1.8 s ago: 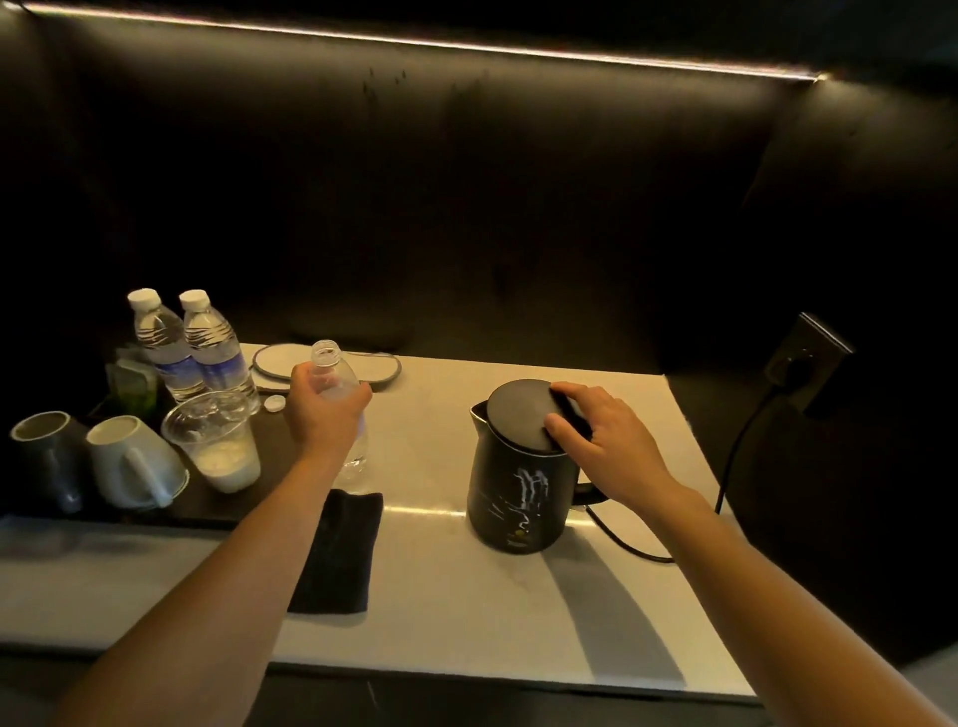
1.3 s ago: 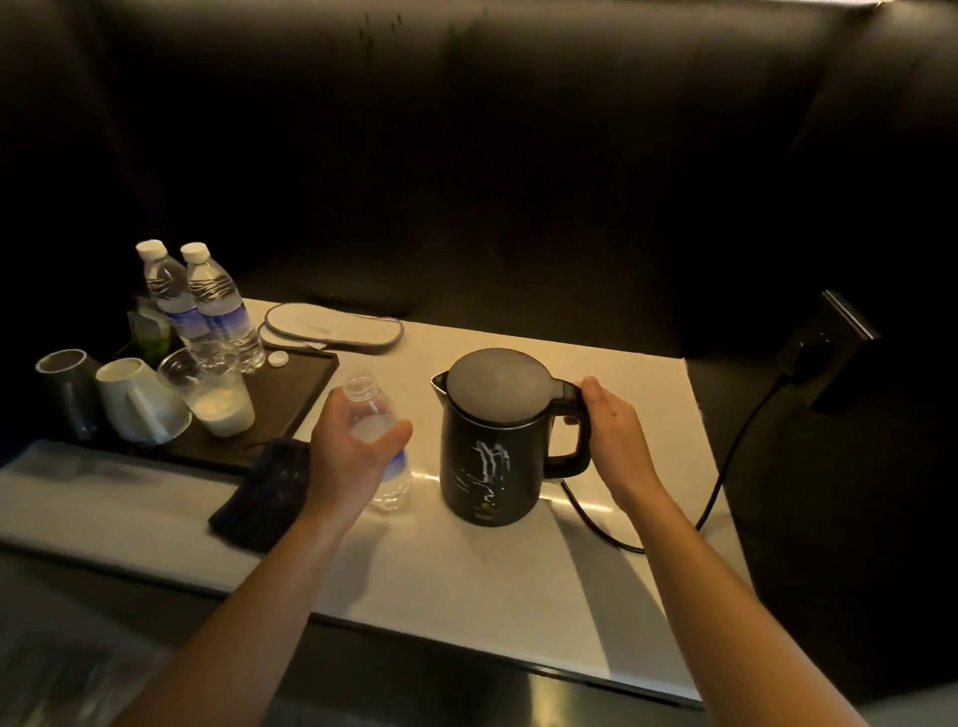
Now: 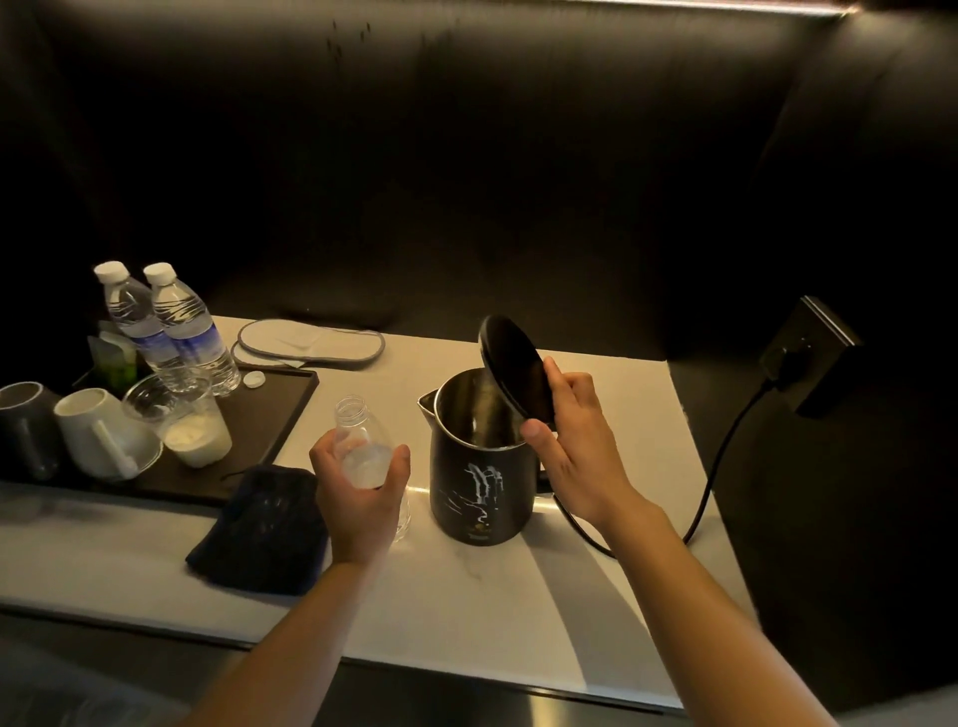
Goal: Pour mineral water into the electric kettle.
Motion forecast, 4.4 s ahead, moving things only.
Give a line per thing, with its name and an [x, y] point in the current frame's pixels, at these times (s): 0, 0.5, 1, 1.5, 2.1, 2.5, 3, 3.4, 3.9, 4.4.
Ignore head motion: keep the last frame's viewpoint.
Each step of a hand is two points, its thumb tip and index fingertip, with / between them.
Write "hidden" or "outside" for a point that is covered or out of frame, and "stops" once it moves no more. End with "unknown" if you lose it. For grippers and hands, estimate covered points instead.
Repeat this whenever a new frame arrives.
uncapped clear water bottle: [371, 468] [360, 429] [345, 389] [354, 386] [357, 367] [361, 357] [371, 343] [378, 332] [379, 318] [354, 344]
left hand: [404, 449]/[342, 427] [398, 427]/[354, 383] [411, 400]/[408, 344] [409, 413]/[433, 354] [413, 405]/[427, 355] [419, 395]/[431, 343] [432, 390]/[442, 342] [437, 386]/[433, 351] [431, 397]/[434, 362] [406, 360]/[411, 316]
right hand: [521, 413]/[536, 359] [555, 399]/[551, 362] [553, 401]/[553, 366] stops

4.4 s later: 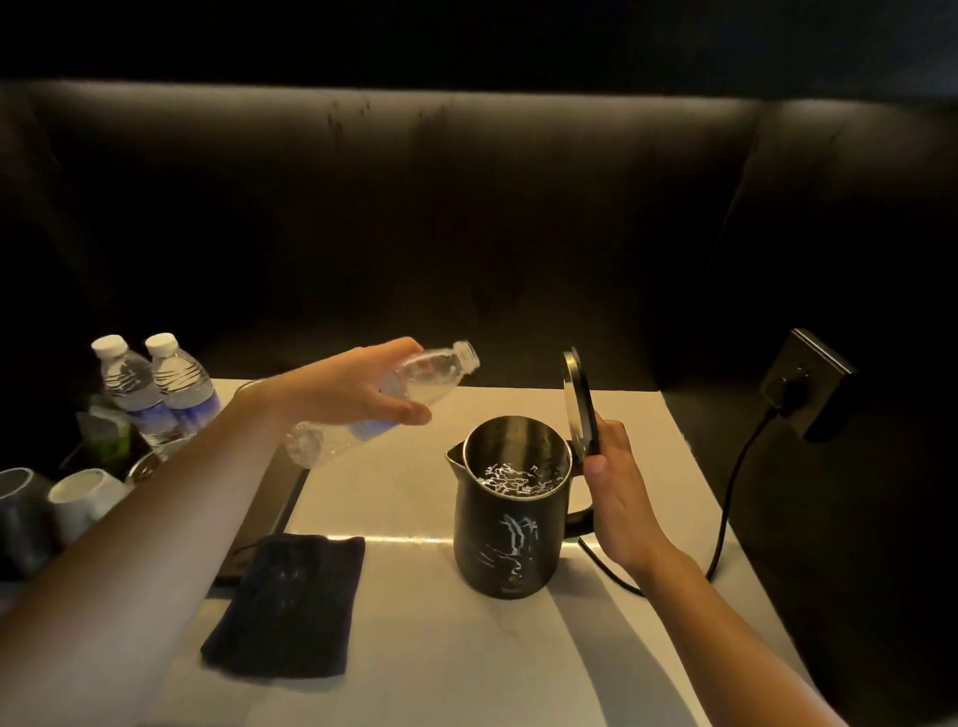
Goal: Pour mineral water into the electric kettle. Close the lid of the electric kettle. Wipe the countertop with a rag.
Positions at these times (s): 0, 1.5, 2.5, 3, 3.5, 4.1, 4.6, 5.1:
uncapped clear water bottle: [380, 405] [311, 434] stops
dark rag: [289, 606] [289, 606] [289, 606] [284, 605] [336, 589] [456, 510] [450, 536] [446, 517]
left hand: [439, 418]/[432, 371] [418, 501]/[402, 461] [465, 495]/[453, 460] [370, 575]/[339, 549] [321, 549]/[344, 553] [469, 495]/[440, 454] [441, 501]/[436, 479] [455, 497]/[445, 460]
right hand: [578, 447]/[569, 416] [573, 450]/[571, 402] [516, 478]/[512, 415] [512, 466]/[507, 408] [519, 467]/[521, 414] stops

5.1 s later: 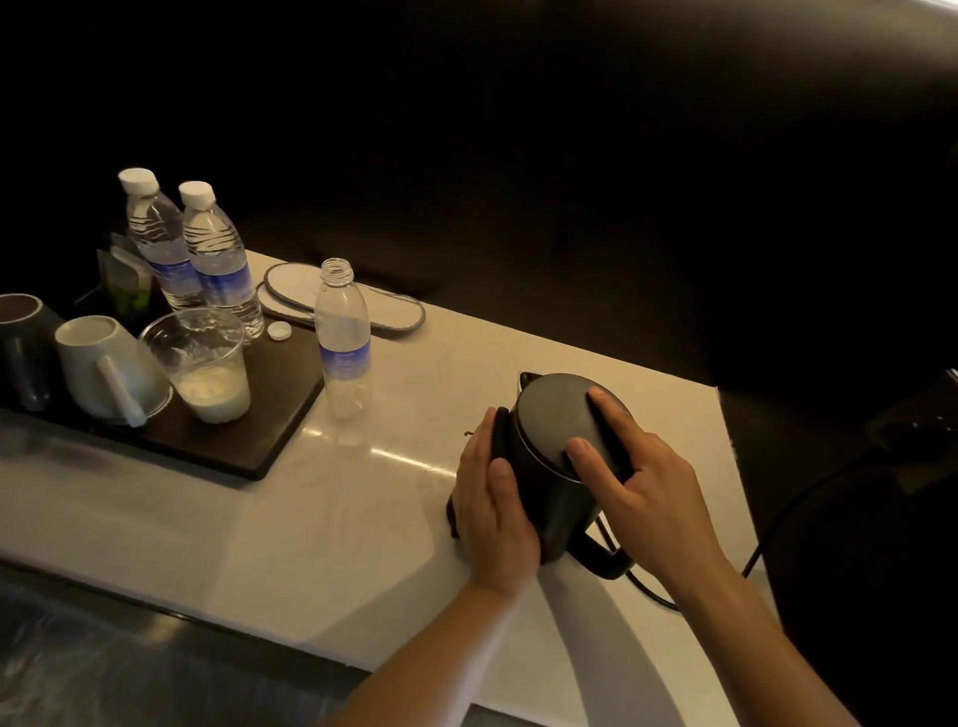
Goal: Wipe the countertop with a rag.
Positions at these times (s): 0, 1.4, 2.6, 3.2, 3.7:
dark rag: [482, 477] [465, 470] [488, 529] [483, 593] [274, 550]
left hand: [492, 454]/[488, 410] [496, 420]/[527, 404] [485, 483]/[479, 439] [418, 524]/[434, 519] [345, 512]/[349, 470]

